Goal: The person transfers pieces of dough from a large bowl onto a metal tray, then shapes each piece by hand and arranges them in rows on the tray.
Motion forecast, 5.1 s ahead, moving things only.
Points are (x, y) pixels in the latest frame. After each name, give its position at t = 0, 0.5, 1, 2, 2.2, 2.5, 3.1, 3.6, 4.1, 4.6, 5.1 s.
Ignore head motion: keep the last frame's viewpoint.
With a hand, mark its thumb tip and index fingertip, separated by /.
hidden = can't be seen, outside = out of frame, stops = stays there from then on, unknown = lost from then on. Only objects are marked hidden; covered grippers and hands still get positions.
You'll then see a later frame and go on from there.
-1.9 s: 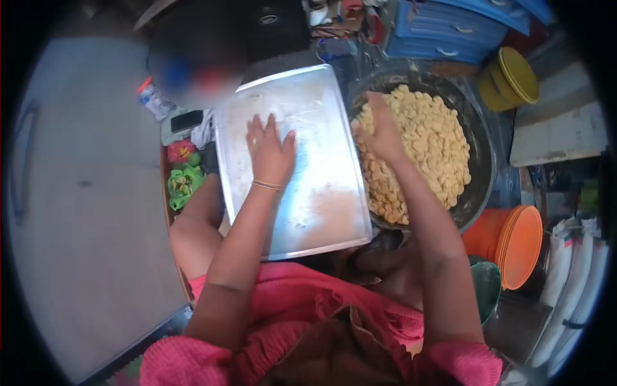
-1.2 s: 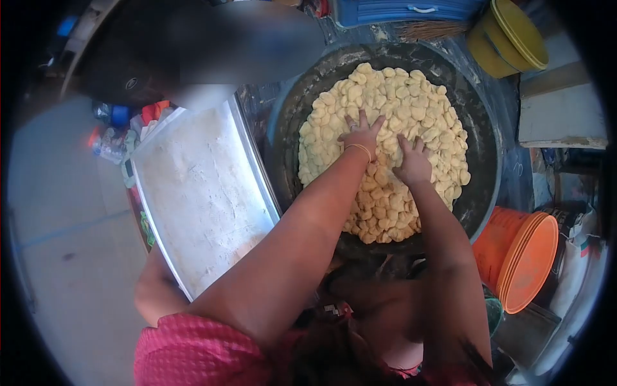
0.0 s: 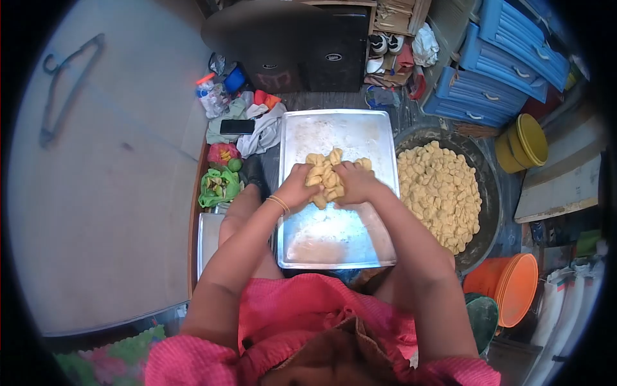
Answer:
oblong dough piece: hidden hidden hidden (323, 122) (341, 108) (332, 122) stops
left hand: (316, 186)/(310, 164) (300, 132)/(298, 129) (296, 126)/(295, 121) (321, 134)/(319, 122) (314, 135)/(314, 126) (314, 136)/(313, 131) (320, 145)/(321, 135) (301, 133)/(298, 121) (301, 131)/(295, 115) (299, 129)/(299, 119) (304, 131)/(302, 121)
right hand: (339, 205)/(334, 172) (317, 151)/(315, 140) (314, 125)/(312, 115) (326, 128)/(328, 123) (340, 113)/(341, 108) (343, 130)/(340, 122) (348, 120)/(346, 111) (352, 119)/(351, 110) (333, 125)/(332, 115) (332, 122)/(332, 117) (320, 144)/(318, 139)

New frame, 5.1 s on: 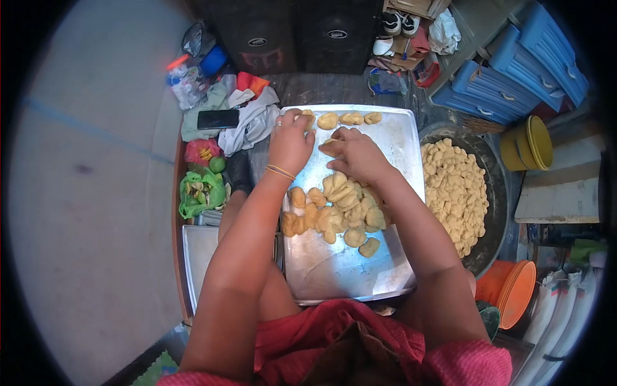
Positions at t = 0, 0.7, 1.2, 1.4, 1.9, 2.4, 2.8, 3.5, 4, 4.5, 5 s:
flat dough piece: (331, 148) (389, 121) stops
left hand: (312, 134)/(309, 120) (336, 169)/(336, 157) (299, 141)/(303, 134) (312, 152)/(306, 143) (316, 138)/(314, 131) (340, 158)/(352, 146) (345, 158)/(353, 145) (352, 163)/(355, 152) (328, 159)/(318, 153) (308, 146)/(303, 130) (309, 147)/(308, 134)
right hand: (336, 155)/(333, 147) (381, 146)/(376, 136) (333, 145)/(328, 134) (349, 165)/(352, 154) (360, 136)/(365, 131) (369, 168)/(369, 156) (383, 147)/(376, 137) (390, 185)/(387, 178) (395, 146)/(389, 137) (374, 143)/(377, 129) (351, 145)/(357, 131)

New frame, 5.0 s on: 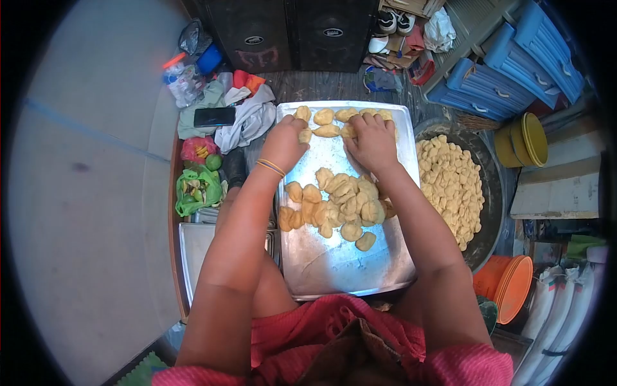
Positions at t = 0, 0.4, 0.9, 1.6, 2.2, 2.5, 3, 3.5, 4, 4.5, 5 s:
left hand: (305, 143)/(304, 129) (297, 138)/(306, 127) (309, 150)/(311, 139) (327, 156)/(328, 144) (333, 155)/(335, 143) (345, 162)/(350, 154) (343, 167)/(344, 161) (291, 192)/(284, 181) (300, 193)/(302, 180) (310, 174)/(317, 170) (327, 181)/(330, 173)
right hand: (347, 141)/(353, 126) (328, 167)/(320, 158) (316, 197)/(311, 184) (346, 165)/(345, 154) (342, 182)/(343, 169) (374, 147)/(374, 136) (369, 154)/(370, 143) (389, 157)/(390, 150) (394, 155)/(393, 147) (340, 173)/(339, 166) (361, 183)/(359, 172)

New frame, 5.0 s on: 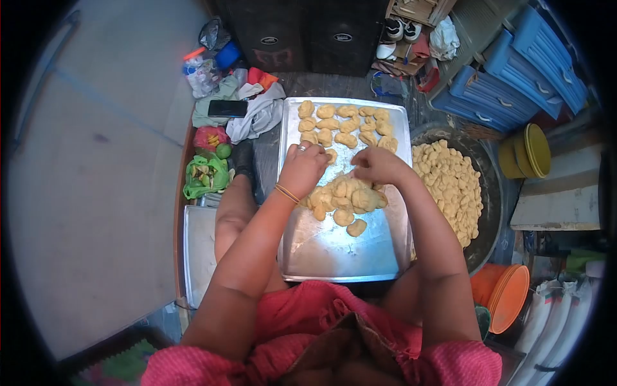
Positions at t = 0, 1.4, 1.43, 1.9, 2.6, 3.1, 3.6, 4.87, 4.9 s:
left hand: (324, 168)/(327, 161) (345, 168)/(342, 156) (344, 167)/(341, 154) (332, 153)/(329, 141) (358, 158)/(367, 151) (340, 158)/(348, 156) (353, 161)/(358, 155) (288, 192)/(290, 182) (286, 194)/(288, 183)
right hand: (355, 172)/(355, 163) (391, 121)/(390, 113) (390, 124)/(388, 117) (378, 167)/(379, 160) (383, 169)/(381, 161) (370, 160)/(364, 154) (395, 160)/(394, 152) (379, 191)/(384, 181) (379, 189)/(382, 179)

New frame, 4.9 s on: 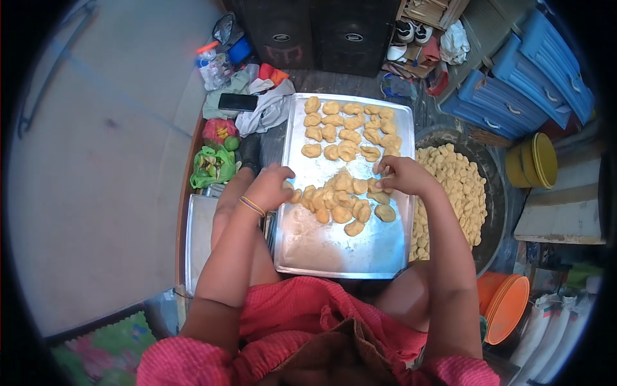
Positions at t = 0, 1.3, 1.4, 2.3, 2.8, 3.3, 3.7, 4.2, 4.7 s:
left hand: (288, 186)/(290, 175) (308, 167)/(304, 159) (315, 171)/(313, 159) (339, 183)/(346, 175) (341, 179)/(347, 173) (348, 177)/(351, 170) (336, 167)/(335, 161) (313, 212)/(317, 199) (306, 177)/(301, 162)
right hand: (380, 186)/(384, 177) (312, 213)/(312, 198) (325, 195)/(326, 182) (376, 167)/(377, 159) (370, 175)/(365, 164) (399, 186)/(395, 171) (388, 171)/(398, 163) (357, 195)/(357, 184) (347, 208)/(351, 197)

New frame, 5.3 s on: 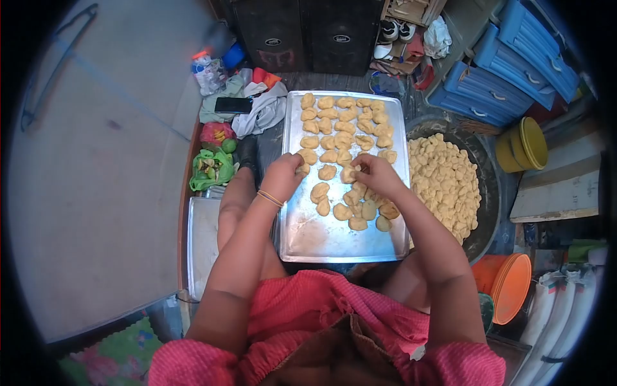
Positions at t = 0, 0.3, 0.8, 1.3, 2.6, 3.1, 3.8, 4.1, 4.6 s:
left hand: (304, 174)/(301, 166) (335, 181)/(337, 170) (354, 183)/(359, 164) (343, 171)/(342, 162) (349, 180)/(349, 175) (345, 169)/(346, 161) (314, 139)/(317, 133) (324, 168)/(326, 162) (316, 193)/(325, 183)
right hand: (356, 176)/(355, 168) (354, 176)/(356, 167) (370, 164)/(367, 152) (380, 153)/(377, 143) (386, 182)/(384, 174) (391, 161)/(393, 152) (368, 177)/(366, 169) (358, 182)/(357, 174) (342, 191)/(344, 186)

